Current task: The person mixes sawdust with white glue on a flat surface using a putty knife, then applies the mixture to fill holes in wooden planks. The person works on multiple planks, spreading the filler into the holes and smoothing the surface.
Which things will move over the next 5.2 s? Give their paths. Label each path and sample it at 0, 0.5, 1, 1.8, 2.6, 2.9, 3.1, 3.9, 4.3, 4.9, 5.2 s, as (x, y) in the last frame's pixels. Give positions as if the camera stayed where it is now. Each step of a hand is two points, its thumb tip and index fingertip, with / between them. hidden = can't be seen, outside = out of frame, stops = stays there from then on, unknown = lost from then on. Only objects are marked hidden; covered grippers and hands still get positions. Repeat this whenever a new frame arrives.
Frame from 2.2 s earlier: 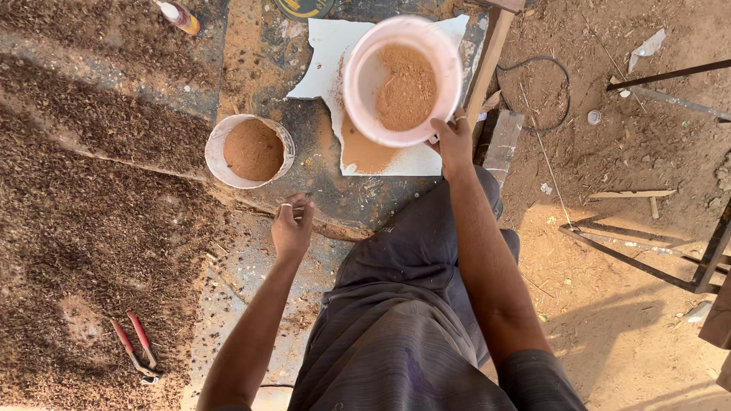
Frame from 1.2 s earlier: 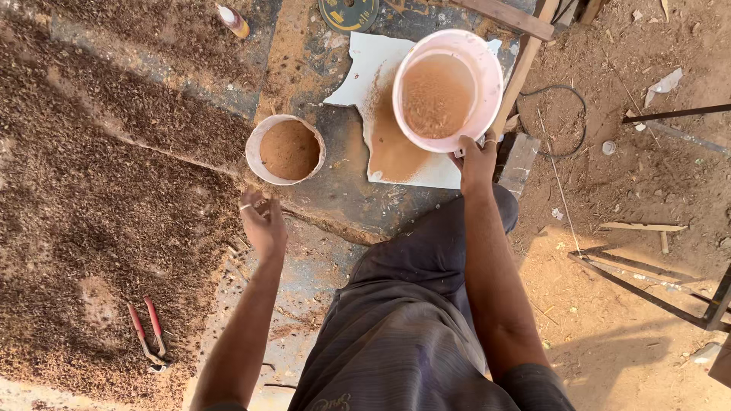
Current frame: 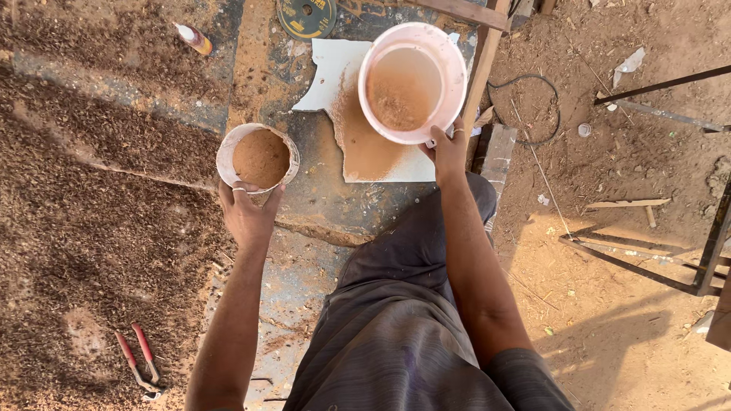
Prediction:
pink round sieve: (412, 83) (399, 94) (483, 100) (458, 112) (411, 128) (405, 130) (403, 129) (410, 113) (416, 98) (387, 113) (406, 97)
white plastic tub of sawdust: (258, 159) (257, 156) (258, 157) (305, 138) (376, 71) (378, 69) (373, 70) (326, 117) (252, 163) stops
left hand: (283, 189)/(253, 189) (281, 188)/(252, 187) (281, 188)/(251, 190) (310, 180)/(280, 153) (393, 124)/(416, 105) (384, 131)/(419, 105) (385, 132)/(414, 106) (324, 159)/(302, 140) (272, 193)/(236, 181) (336, 186)/(328, 165) (336, 186)/(329, 163)
right hand: (434, 129)/(448, 112) (429, 136)/(444, 115) (497, 148)/(499, 143) (469, 161)/(482, 153) (427, 163)/(438, 150) (424, 162)/(433, 149) (424, 161)/(431, 150) (429, 155)/(439, 140) (436, 142)/(442, 130) (423, 142)/(432, 124) (428, 139)/(441, 125)

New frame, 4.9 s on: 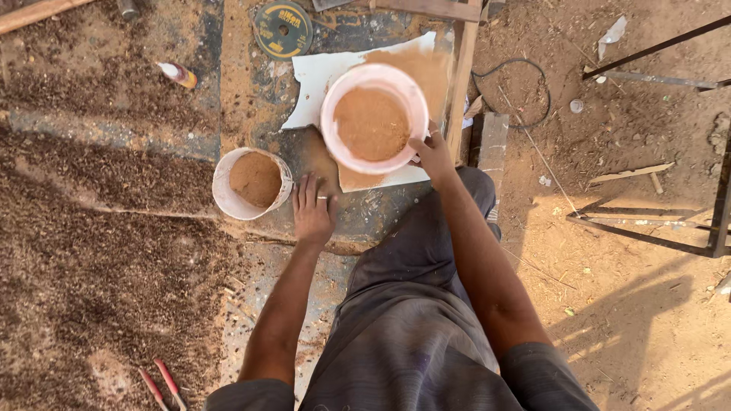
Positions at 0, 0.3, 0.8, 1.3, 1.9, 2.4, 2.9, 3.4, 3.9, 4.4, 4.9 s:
pink round sieve: (375, 119) (387, 95) (352, 117) (351, 115) (352, 118) (347, 127) (358, 109) (368, 109) (458, 89) (556, 309) (588, 261)
left hand: (335, 197)/(324, 177) (335, 197)/(325, 176) (336, 196)/(326, 175) (333, 196)/(325, 175) (335, 199)/(326, 178) (336, 198)/(326, 179) (335, 195)/(325, 175) (334, 197)/(324, 177) (334, 197)/(324, 176) (335, 198)/(324, 180) (341, 169)/(335, 167)
right hand: (413, 142)/(420, 122) (419, 138)/(430, 122) (400, 142)/(409, 120) (404, 142)/(415, 118) (399, 150)/(409, 130) (397, 150)/(402, 125) (405, 145)/(418, 123) (409, 148)/(422, 128) (484, 138)/(499, 128) (576, 323)/(567, 325) (566, 291)/(598, 298)

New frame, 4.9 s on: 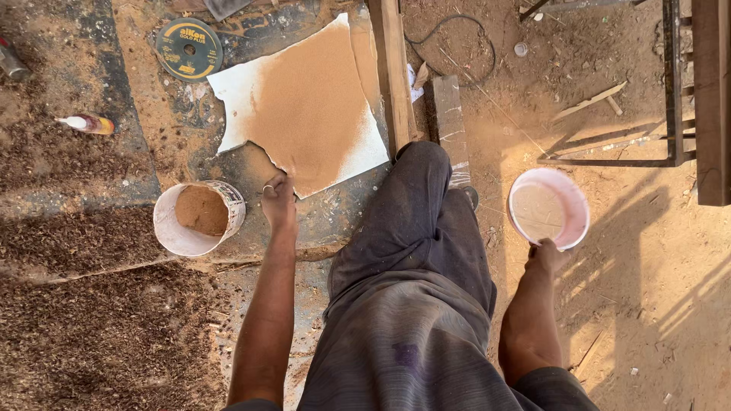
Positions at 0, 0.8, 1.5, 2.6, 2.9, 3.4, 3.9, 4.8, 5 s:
pink round sieve: (548, 209) (471, 113) (323, 159) (323, 159) (323, 159) (323, 159) (323, 159) (328, 133) (352, 104)
large broken white sheet: (305, 107) (294, 96) (261, 77) (307, 50) (308, 50) (313, 50) (323, 35) (180, 54) (200, 70)
left hand: (290, 178)/(285, 177) (288, 171)/(281, 164) (262, 162)/(254, 150) (297, 128)/(280, 114) (298, 137)/(277, 115) (300, 137)/(269, 108) (291, 141)/(283, 127) (160, 123)/(153, 114) (184, 142)/(175, 134)
right hand: (541, 240)/(573, 238) (480, 146)/(491, 142) (371, 103)/(368, 91) (394, 91)/(405, 69) (395, 97)/(403, 77) (396, 94)/(398, 78) (403, 92)/(404, 75) (373, 141)/(386, 118) (395, 126)/(409, 105)

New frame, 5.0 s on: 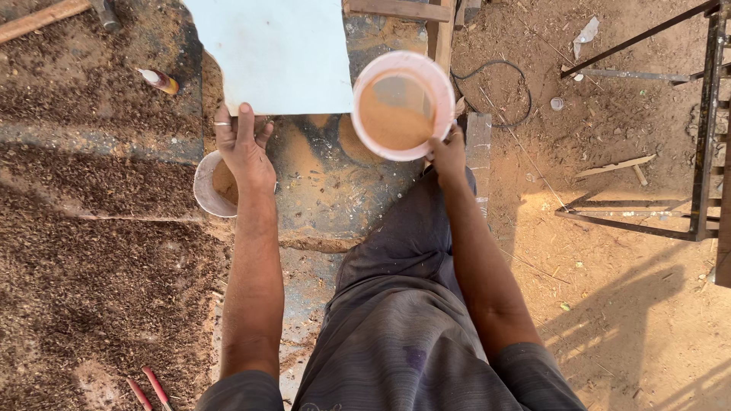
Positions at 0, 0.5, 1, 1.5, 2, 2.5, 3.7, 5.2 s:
pink round sieve: (403, 105) (406, 73) (353, 113) (350, 113) (362, 108) (368, 103) (353, 125) (211, 169)
large broken white sheet: (276, 48) (344, 106) (355, 110) stops
left hand: (246, 107)/(240, 99) (319, 166)/(314, 160) (325, 190)/(306, 170) (326, 190)/(306, 170) (326, 189)/(306, 170) (324, 192)/(305, 172) (325, 190)/(306, 171) (327, 203)/(307, 179)
right hand: (432, 140)/(447, 125) (448, 113)/(462, 94) (402, 137)/(410, 117) (404, 136)/(414, 116) (407, 138)/(420, 119) (402, 142)/(414, 122) (399, 147)/(409, 126) (272, 178)/(274, 149)

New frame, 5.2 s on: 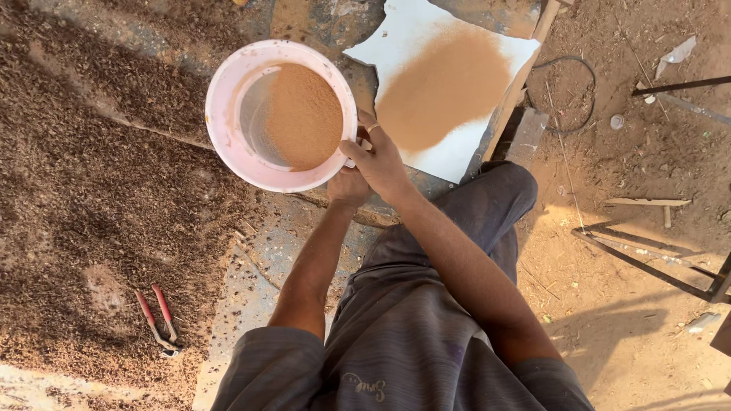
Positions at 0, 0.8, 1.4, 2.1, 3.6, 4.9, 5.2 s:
pink round sieve: (281, 115) (433, 72) (347, 89) (271, 126) (272, 135) stops
left hand: (377, 175)/(363, 145) (380, 163)/(365, 134) (378, 164)/(364, 146) (374, 168)/(365, 153) (400, 131)/(373, 109) stops
right hand: (346, 144)/(352, 109) (464, 124)/(485, 102) (407, 134)/(414, 100) (359, 134)/(369, 112) outside outside outside

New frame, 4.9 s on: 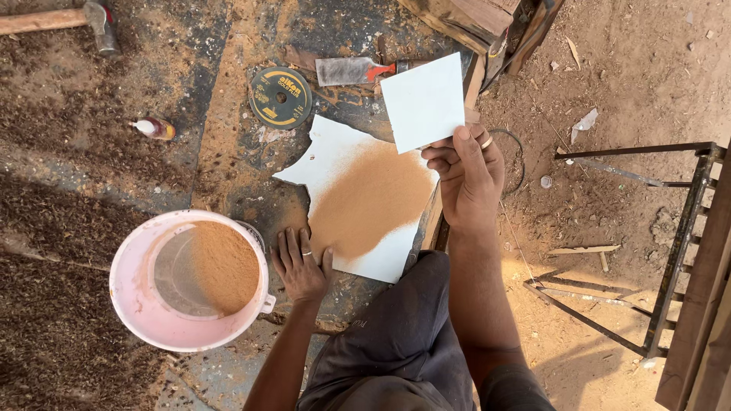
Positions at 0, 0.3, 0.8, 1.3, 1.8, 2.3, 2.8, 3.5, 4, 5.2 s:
small white square card: (424, 102) (407, 141) (414, 131) (427, 30) (426, 35) (423, 38) (420, 35) (420, 34) (422, 34) hidden
white glue jar with blue lid: hidden hidden hidden outside outside outside outside outside outside (426, 346)
left hand: (329, 249)/(301, 229) (329, 248)/(301, 229) (327, 251)/(299, 230) (327, 248)/(300, 227) (374, 238)/(353, 214) outside outside outside outside (379, 354)/(439, 293)
right hand: (469, 132)/(457, 135) (462, 166)/(449, 166) (420, 126)/(425, 120) (427, 32)/(435, 17) (423, 38)/(428, 17) (419, 38)/(429, 26) (419, 30)/(432, 16) stops

